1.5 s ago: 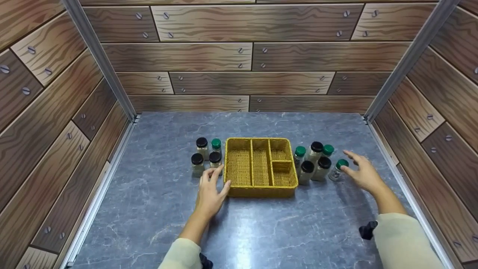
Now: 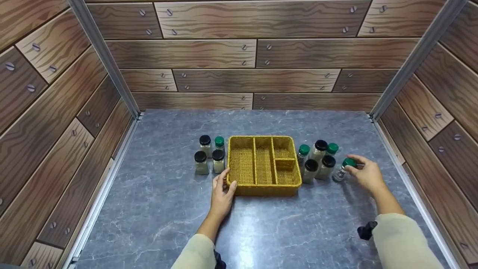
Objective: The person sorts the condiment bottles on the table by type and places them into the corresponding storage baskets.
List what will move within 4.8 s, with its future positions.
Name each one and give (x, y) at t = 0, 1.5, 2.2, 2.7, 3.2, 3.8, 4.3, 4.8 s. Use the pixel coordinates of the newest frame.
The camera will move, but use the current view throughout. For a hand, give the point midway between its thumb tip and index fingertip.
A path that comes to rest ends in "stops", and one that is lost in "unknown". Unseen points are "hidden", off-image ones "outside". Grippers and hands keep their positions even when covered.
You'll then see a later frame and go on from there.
green-capped spice bottle: (344, 170) (317, 158) (292, 166) (287, 167) stops
right hand: (349, 164) (323, 152) (298, 162) (291, 163) (290, 165) (291, 164) (290, 163) (294, 161)

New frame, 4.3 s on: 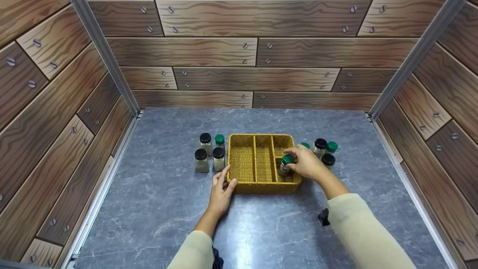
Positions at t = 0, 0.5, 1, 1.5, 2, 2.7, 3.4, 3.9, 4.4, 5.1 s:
right hand: (290, 162) (293, 159) (306, 158) (326, 156) (332, 159) (329, 162) (328, 162) (329, 162) (330, 164) (337, 157)

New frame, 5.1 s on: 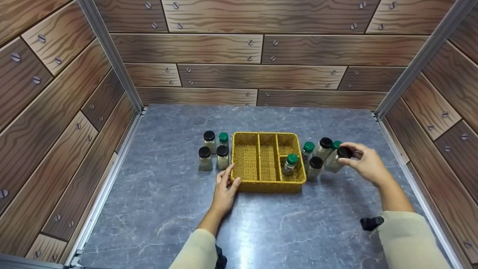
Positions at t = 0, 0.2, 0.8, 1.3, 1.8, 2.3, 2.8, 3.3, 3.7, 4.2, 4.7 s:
black-capped spice jar: (339, 159) (340, 155) (336, 147) (325, 143) (301, 140) (281, 141) (272, 144) stops
right hand: (342, 156) (343, 153) (340, 142) (329, 137) (306, 136) (286, 138) (275, 141) stops

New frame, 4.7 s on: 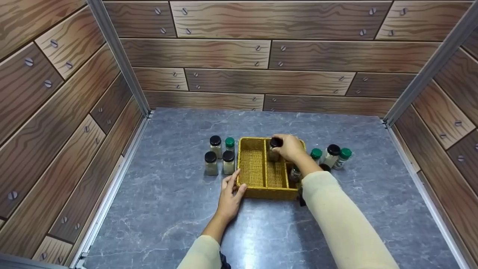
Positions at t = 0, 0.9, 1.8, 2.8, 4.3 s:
right hand: (278, 145) (280, 144) (299, 146) (332, 144) (348, 154)

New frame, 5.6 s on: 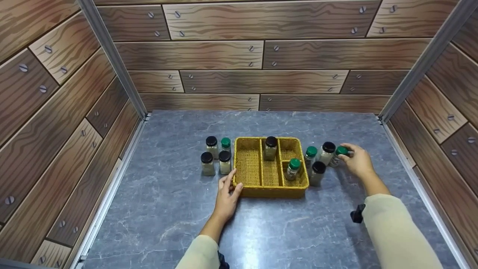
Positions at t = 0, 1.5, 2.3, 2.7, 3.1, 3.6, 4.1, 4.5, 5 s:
green-capped spice bottle: (338, 156) (346, 136) (317, 132) (300, 138) (293, 142) (290, 146) stops
right hand: (344, 154) (351, 133) (324, 131) (306, 135) (299, 138) (295, 143) stops

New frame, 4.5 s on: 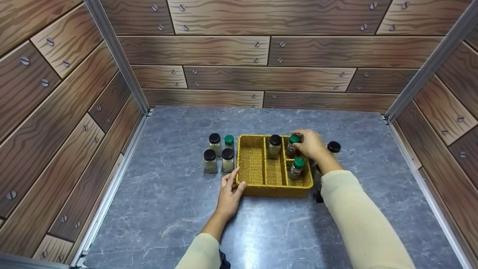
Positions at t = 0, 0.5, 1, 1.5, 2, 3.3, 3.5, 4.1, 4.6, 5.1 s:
right hand: (297, 142) (298, 140) (304, 140) (315, 141) (325, 146) (325, 168) stops

